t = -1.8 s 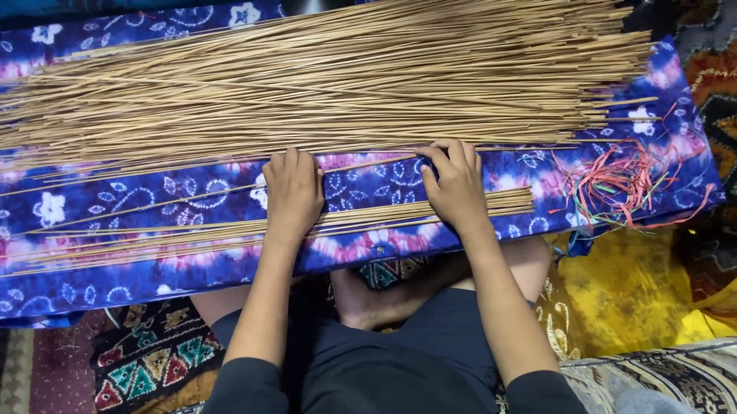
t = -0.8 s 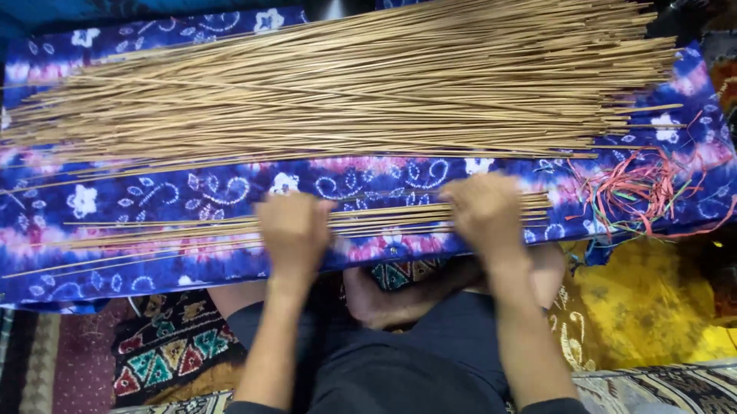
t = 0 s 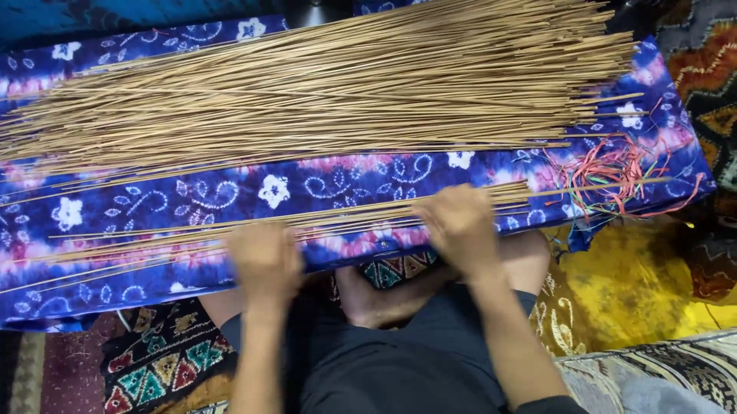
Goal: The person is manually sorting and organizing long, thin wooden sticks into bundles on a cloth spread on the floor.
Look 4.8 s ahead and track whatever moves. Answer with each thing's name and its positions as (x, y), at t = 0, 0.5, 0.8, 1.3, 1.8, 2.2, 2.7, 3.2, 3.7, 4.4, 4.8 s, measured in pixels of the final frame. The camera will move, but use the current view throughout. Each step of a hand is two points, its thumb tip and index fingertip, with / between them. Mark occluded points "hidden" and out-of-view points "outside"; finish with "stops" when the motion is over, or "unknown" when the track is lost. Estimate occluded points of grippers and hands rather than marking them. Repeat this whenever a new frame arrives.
small bundle of thin wooden sticks: (288, 225) (288, 225) (288, 225) (288, 225) (288, 225) (291, 216) (291, 217) (286, 224) (280, 223) (280, 212) (266, 221)
single thin wooden stick: (332, 230) (297, 234) (280, 238) (283, 236) hidden hidden hidden hidden hidden hidden hidden
left hand: (295, 221)/(287, 233) (356, 228)/(349, 229) (344, 225)/(339, 224) (342, 234)/(332, 239) (311, 222)/(305, 227) (302, 215)/(293, 215) (289, 211)/(279, 207) (316, 233)/(289, 211) (308, 227)/(280, 219) (290, 205)/(273, 214) (256, 205)/(247, 223)
right hand: (416, 207)/(426, 212) (400, 224)/(404, 220) (412, 223)/(416, 221) (398, 228)/(400, 226) (416, 195)/(423, 199) (441, 189)/(442, 191) (486, 181)/(480, 176) (486, 217)/(490, 204) (488, 223)/(493, 211) (497, 183)/(499, 180) (558, 152)/(509, 130)

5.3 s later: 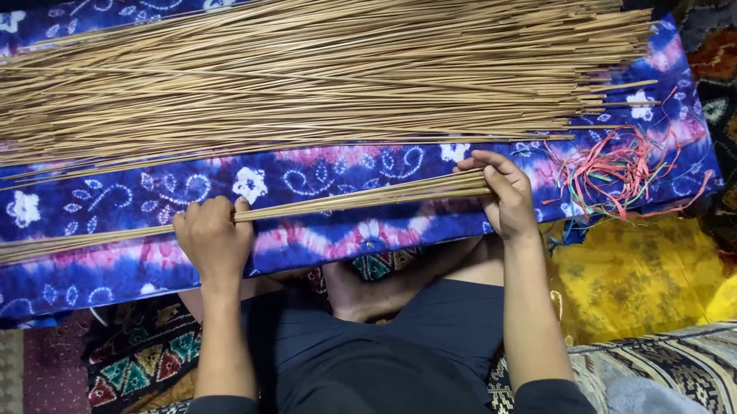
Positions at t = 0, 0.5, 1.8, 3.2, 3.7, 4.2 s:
right hand: (491, 169)/(478, 153) (491, 165)/(485, 149) (518, 159)/(495, 152) (490, 172)/(481, 161) (501, 163)/(493, 165) (532, 159)/(503, 134)

